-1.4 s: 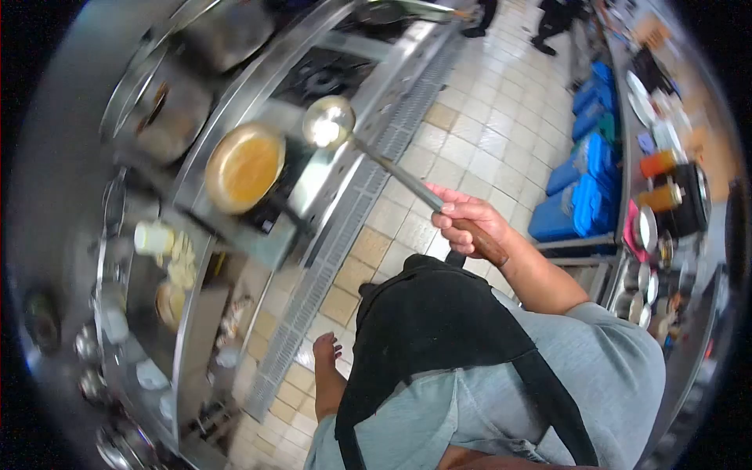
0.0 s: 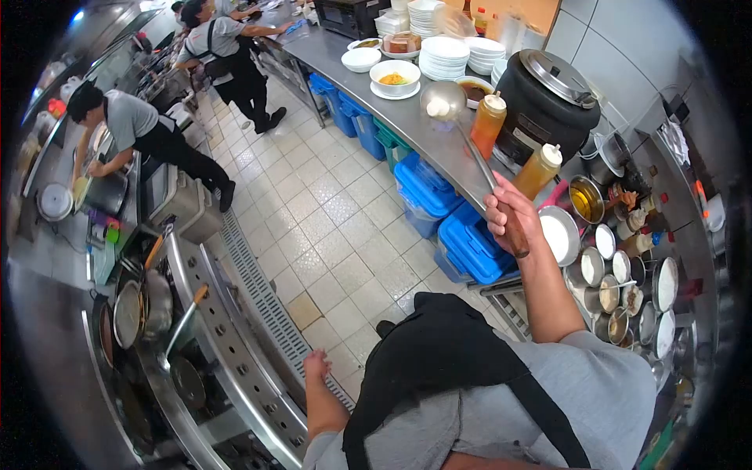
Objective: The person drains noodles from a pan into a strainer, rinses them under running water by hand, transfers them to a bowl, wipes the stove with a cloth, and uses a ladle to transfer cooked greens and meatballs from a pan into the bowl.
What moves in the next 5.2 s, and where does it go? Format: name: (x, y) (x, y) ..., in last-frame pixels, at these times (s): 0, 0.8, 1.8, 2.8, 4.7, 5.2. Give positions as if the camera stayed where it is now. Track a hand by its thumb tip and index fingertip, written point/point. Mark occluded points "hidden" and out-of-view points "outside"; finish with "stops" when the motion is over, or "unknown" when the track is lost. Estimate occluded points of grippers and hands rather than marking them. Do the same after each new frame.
metal ladle with wooden handle: (482, 167) (407, 92) (383, 74) hidden hidden hidden
left hand: (320, 349)/(323, 350) (335, 327)/(333, 328) (288, 244)/(288, 249) (258, 138)/(250, 121) unknown
right hand: (500, 190)/(489, 171) (409, 105)/(415, 100) (381, 98)/(394, 86) (383, 214)/(375, 212) unknown

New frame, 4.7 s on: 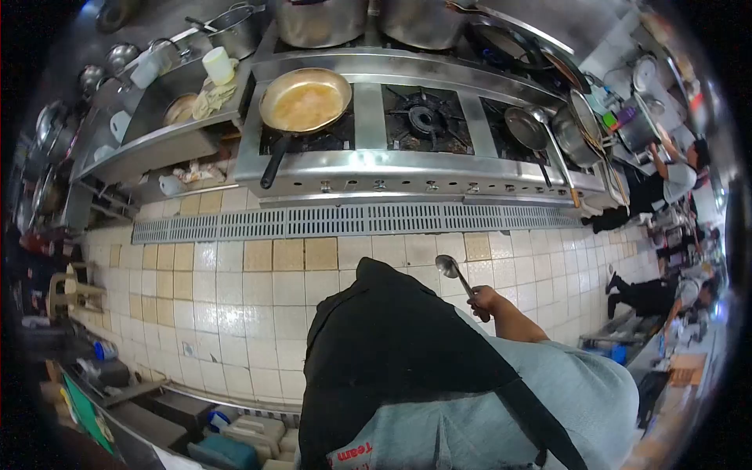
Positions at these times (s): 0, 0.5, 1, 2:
metal ladle with wooden handle: hidden hidden (366, 187) (302, 120)

